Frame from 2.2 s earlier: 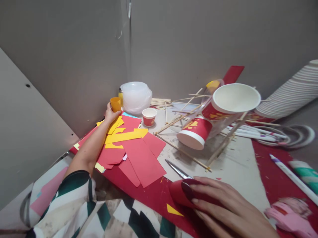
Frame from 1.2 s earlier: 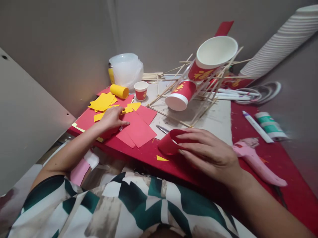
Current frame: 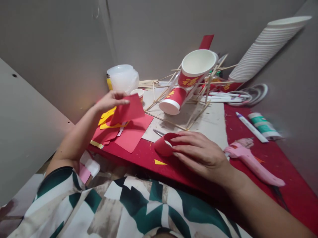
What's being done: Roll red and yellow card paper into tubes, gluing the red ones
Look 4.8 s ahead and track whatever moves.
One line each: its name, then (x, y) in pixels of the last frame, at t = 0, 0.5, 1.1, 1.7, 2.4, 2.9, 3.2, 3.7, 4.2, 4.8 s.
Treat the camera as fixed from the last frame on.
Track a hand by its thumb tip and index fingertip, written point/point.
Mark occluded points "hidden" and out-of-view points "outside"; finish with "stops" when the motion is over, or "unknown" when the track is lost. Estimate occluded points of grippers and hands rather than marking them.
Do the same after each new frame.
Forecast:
small red card piece: (128, 110) (101, 101) (113, 103) (105, 107) stops
large red card sheet: (105, 135) (105, 135) (105, 135) (105, 135) (105, 135) (105, 135) (102, 130) (98, 117) (103, 123) (102, 130)
left hand: (129, 103)/(127, 103) (99, 93)/(95, 92) (117, 106)/(117, 104) (135, 123)/(131, 123) (131, 117)/(132, 111) (105, 133)/(104, 127) (113, 141)/(113, 142) (89, 110)/(87, 113) (102, 124)/(99, 118) (113, 147)/(111, 138)
right hand: (177, 151)/(172, 150) (177, 151)/(172, 151) (177, 153)/(170, 153) (179, 153)/(174, 152) (180, 154)/(174, 153) (179, 156)/(171, 153) (177, 156)/(170, 152) (177, 156)/(169, 153) stops

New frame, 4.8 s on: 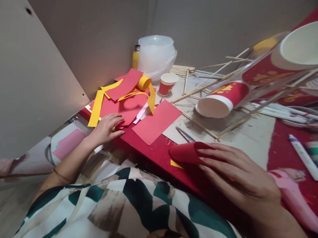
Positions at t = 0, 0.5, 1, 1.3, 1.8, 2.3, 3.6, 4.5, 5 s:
red paper tube: (189, 153) (188, 154) (187, 154) (187, 154) (187, 154) (188, 152) (128, 133) stops
large red card sheet: (122, 111) (122, 102) (118, 91) (118, 98) (118, 111) (115, 110) (123, 113) (127, 110) (132, 101)
left hand: (125, 131)/(125, 121) (108, 101)/(108, 104) (97, 87)/(95, 92) (105, 93)/(100, 98) (111, 113)/(109, 116) (122, 127)/(121, 121) (118, 110)/(117, 103) (121, 115)/(123, 102) (119, 113)/(114, 95)
right hand: (204, 164)/(196, 160) (203, 165)/(196, 161) (205, 165)/(198, 161) (204, 165)/(197, 162) (203, 164)/(197, 160) (197, 160)/(195, 146) (124, 126)/(126, 128) (130, 107)/(129, 107) (152, 92)/(159, 94)

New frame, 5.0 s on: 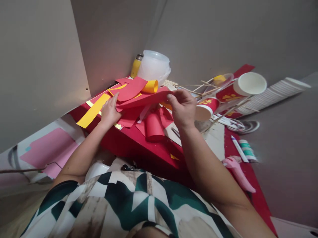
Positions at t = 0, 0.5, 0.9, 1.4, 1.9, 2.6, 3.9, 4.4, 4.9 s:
red paper tube: (154, 126) (154, 126) (146, 127) (144, 114) (135, 103) (178, 109) (153, 118) (157, 117) (162, 114)
large red card sheet: (145, 100) (168, 80) (179, 106) (168, 132) (163, 133) (158, 133) (164, 141) (152, 137) (166, 132)
yellow card scrap with round cutout: (153, 110) (153, 110) (153, 110) (153, 110) (177, 135) (169, 130) (227, 106) (186, 56) (152, 13)
left hand: (121, 112)/(119, 93) (122, 107)/(120, 95) (141, 123)/(136, 112) (125, 104)/(119, 99) (111, 96)/(109, 88) (146, 103)/(144, 97) (141, 108)/(139, 106) (148, 110)/(144, 108) (149, 109)/(145, 107)
right hand: (167, 94)/(170, 97) (204, 91)/(209, 92) (226, 111)/(229, 108) (197, 159)/(196, 160) (179, 150)/(178, 136) (172, 142)/(169, 143) (236, 121)/(226, 115) unknown

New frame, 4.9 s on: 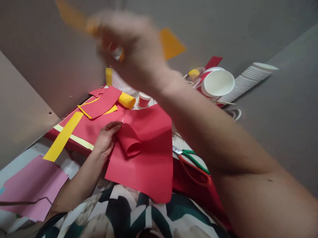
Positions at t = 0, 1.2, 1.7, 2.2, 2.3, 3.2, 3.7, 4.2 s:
red paper tube: (128, 140) (122, 132) stops
large red card sheet: (144, 152) (152, 160) (154, 159) stops
yellow card scrap with round cutout: (94, 28) (123, 86) stops
stick frame with paper cups: (201, 86) (201, 86) (191, 101) (187, 94) (187, 94) (186, 88) (189, 94) (189, 94)
left hand: (123, 127)/(121, 124) (113, 121)/(109, 119) (114, 121)/(111, 117) (115, 122)/(112, 119) stops
right hand: (101, 73)/(91, 49) (167, 155)/(163, 139) (187, 126)/(186, 125) (178, 119)/(179, 117) unknown

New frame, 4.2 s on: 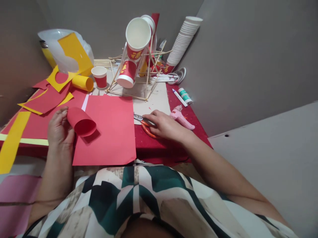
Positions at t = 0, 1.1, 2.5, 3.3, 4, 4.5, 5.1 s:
red paper tube: (81, 122) (82, 123) (89, 115) (120, 129) (132, 144) (128, 134) (127, 128)
large red card sheet: (107, 130) (107, 130) (107, 134) (104, 135) (107, 128) (106, 124) (106, 124)
scissors with green and orange handles: (145, 123) (195, 85) (173, 94) stops
left hand: (69, 114)/(65, 110) (71, 114)/(66, 110) (76, 113)/(65, 102) (114, 134)/(115, 121) (128, 158)/(134, 163) (126, 148)/(131, 156) (127, 151)/(132, 150)
right hand: (151, 126)/(142, 118) (191, 87)/(187, 82) (124, 124)/(122, 113) (131, 131)/(131, 131) (144, 147)/(146, 148) (135, 138)/(137, 135) (135, 132)/(140, 129)

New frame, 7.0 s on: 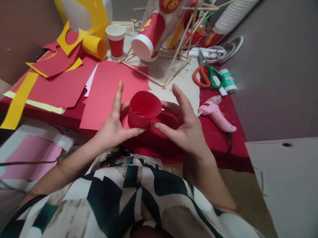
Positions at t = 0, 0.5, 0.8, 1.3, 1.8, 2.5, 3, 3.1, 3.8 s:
large red card sheet: (113, 97) (113, 97) (113, 97) (113, 97) (113, 97) (113, 97) (118, 100) stops
left hand: (148, 133)/(127, 80) (147, 133)/(130, 76) (145, 131)/(133, 80) (149, 133)/(141, 83) (145, 135)/(142, 83) (128, 140)/(111, 90) (112, 140)/(101, 121) (110, 138)/(108, 129) (102, 149)/(91, 155)
right hand: (153, 126)/(171, 86) (151, 135)/(147, 131) (150, 136)/(147, 131) (153, 136)/(148, 131) (153, 136)/(147, 131) (155, 138)/(151, 131) (160, 125)/(157, 125) stops

